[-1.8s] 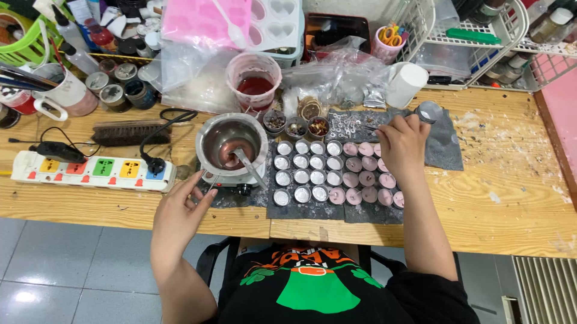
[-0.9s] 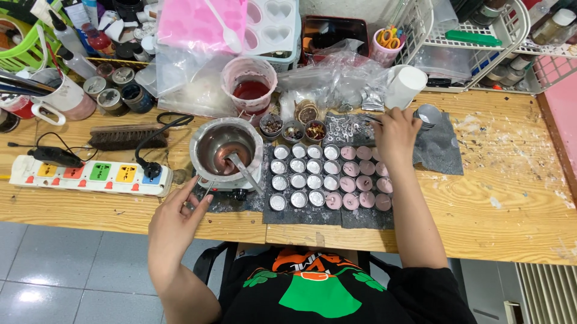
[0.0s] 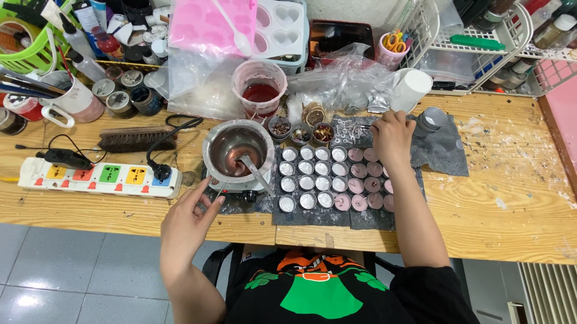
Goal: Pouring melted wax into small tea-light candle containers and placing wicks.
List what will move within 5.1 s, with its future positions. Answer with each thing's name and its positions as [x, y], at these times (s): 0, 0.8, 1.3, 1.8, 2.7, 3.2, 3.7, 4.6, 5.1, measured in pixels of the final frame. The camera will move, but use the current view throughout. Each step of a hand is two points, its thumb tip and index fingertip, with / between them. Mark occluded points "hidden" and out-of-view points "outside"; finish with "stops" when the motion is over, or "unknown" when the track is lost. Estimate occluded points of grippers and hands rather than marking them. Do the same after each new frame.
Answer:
metal tweezers: [371, 127] [313, 169] [303, 196] [303, 196] [303, 196] [303, 196] [303, 196] [316, 185] [348, 145]
metal spoon: [255, 173] [255, 173] [255, 173] [254, 160] [264, 160] [256, 150] [258, 148] [245, 140] [245, 140]
left hand: [224, 201]/[210, 178] [222, 202]/[208, 180] [222, 200]/[210, 180] [223, 201]/[211, 181] [224, 201]/[212, 181] [209, 188]/[204, 166] [198, 176]/[196, 154] stops
right hand: [372, 129]/[374, 127] [314, 177]/[319, 171] [282, 199]/[284, 167] [266, 162]/[262, 157] [278, 148]/[276, 149] [273, 145]/[268, 141] [268, 144]/[265, 143] [312, 177]/[324, 175] [353, 154]/[352, 147]

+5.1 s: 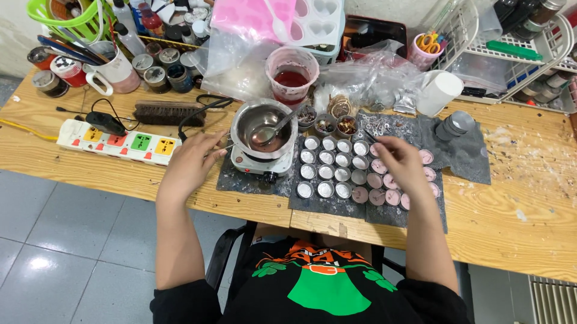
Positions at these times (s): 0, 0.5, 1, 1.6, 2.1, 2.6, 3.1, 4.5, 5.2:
metal tweezers: [373, 139] [410, 144] [403, 140] [330, 125] [275, 120] [327, 140] [336, 166] [314, 166] [314, 166]
aluminium tea-light cup: [375, 149] [375, 149] [378, 147] [295, 128] [271, 135] [272, 135] [272, 135] [262, 134] [267, 135]
left hand: [225, 153]/[225, 131] [229, 158]/[227, 134] [228, 160]/[227, 133] [229, 163]/[227, 137] [230, 163]/[227, 139] [231, 163]/[228, 138] [232, 162]/[229, 136] [237, 165]/[230, 147] [239, 166]/[231, 146]
right hand: [377, 148]/[375, 142] [407, 138]/[415, 139] [397, 138]/[404, 135] [330, 126]/[333, 118] [277, 127]/[277, 118] [335, 147]/[336, 139] [338, 174]/[339, 166] [294, 121]/[290, 120] [314, 107]/[306, 112]

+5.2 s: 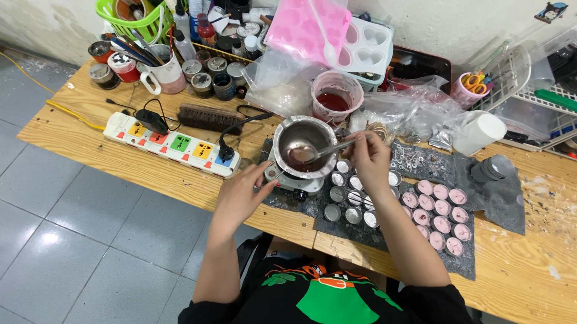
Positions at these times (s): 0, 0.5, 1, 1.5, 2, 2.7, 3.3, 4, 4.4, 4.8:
metal spoon: [326, 151] [325, 145] [318, 146] [317, 150] [317, 145] [320, 144] [316, 150] [324, 140] [313, 148] [313, 157]
left hand: [276, 183]/[270, 162] [274, 183]/[267, 161] [276, 183]/[269, 162] [266, 176]/[262, 158] [263, 167]/[261, 148] [265, 171]/[263, 152] stops
right hand: [357, 135]/[348, 139] [339, 151]/[339, 148] [331, 153]/[329, 148] [328, 153]/[327, 149] [327, 154]/[325, 148] [333, 151]/[331, 146] [326, 157]/[325, 149] [336, 149]/[335, 144] [325, 156]/[324, 151] [323, 161]/[322, 156]

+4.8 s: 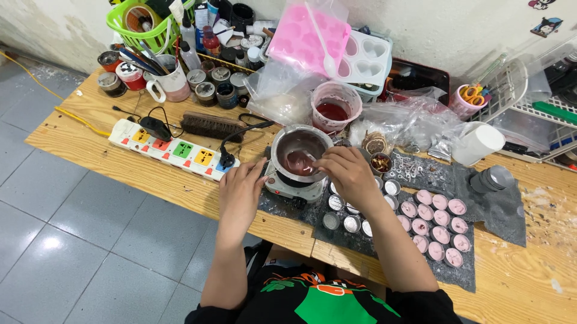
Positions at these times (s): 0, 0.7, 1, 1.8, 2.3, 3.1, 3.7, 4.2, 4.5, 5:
metal spoon: [311, 163] [319, 167] [318, 169] [322, 163] [321, 154] [311, 167] [323, 164] [330, 161] [329, 154] [327, 156]
right hand: [320, 167]/[320, 162] [328, 167]/[326, 162] [328, 170]/[325, 166] [332, 163]/[332, 162] [330, 161]/[330, 157] [317, 174]/[316, 168] [339, 175]/[336, 171] [362, 171]/[354, 170] [353, 164]/[350, 162] [356, 156]/[351, 160]

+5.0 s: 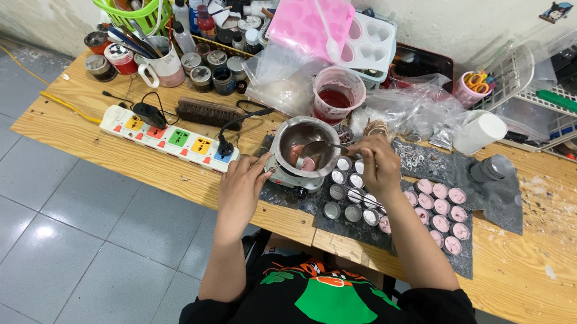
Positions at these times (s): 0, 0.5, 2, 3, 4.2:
metal tweezers: [359, 197] [359, 197] [359, 197] [359, 197] [342, 138]
aluminium tea-light cup: [305, 164] [306, 160] [304, 156] [297, 149] [302, 148]
right hand: [361, 146]/[355, 149] [342, 151]/[339, 149] [330, 160]/[330, 155] [342, 149]/[338, 144] [348, 143]/[355, 136]

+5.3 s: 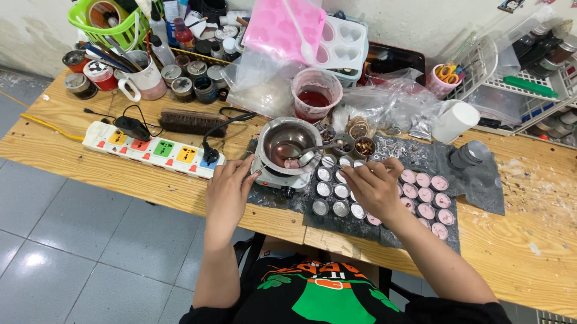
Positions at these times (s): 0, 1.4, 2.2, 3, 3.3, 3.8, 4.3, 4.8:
metal tweezers: [338, 164] [346, 164] [335, 155] [383, 164] [418, 168] [412, 174] [390, 169] [358, 180]
aluminium tea-light cup: [307, 157] [320, 157] [310, 151] [354, 155] [399, 169] [394, 174] stops
right hand: [342, 173]/[345, 168] [348, 170]/[351, 166] [343, 161]/[345, 157] [391, 170]/[395, 167] [422, 172]/[427, 171] [417, 178]/[423, 179] [391, 176]/[394, 173] [353, 188]/[366, 193]

